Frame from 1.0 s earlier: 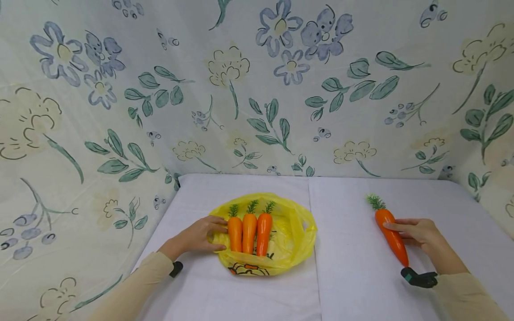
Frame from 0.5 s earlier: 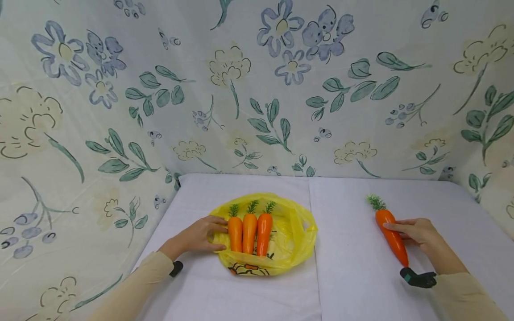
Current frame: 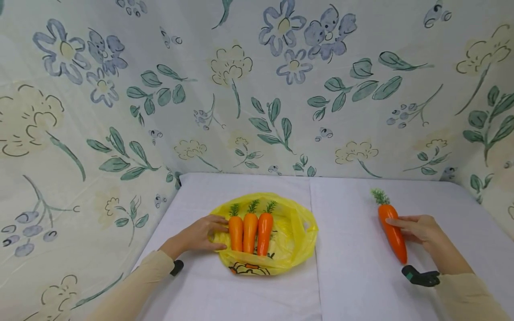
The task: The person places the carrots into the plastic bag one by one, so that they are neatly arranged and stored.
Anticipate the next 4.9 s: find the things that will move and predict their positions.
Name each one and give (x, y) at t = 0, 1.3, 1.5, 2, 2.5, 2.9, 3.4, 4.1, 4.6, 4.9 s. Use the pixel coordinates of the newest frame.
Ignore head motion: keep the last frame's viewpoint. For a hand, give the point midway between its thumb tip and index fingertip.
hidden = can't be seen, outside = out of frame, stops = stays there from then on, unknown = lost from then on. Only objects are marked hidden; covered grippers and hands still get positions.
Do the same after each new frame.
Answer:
orange toy carrot: hidden (362, 223) (355, 224) (342, 225) (326, 232) (315, 241) (308, 245) (294, 247) (291, 239) (289, 236)

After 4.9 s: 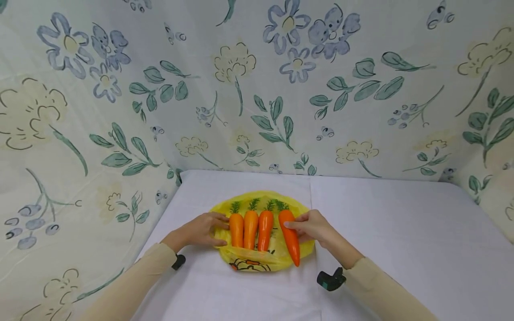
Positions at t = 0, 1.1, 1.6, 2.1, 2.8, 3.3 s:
orange toy carrot: (290, 234) (287, 227) (284, 227) stops

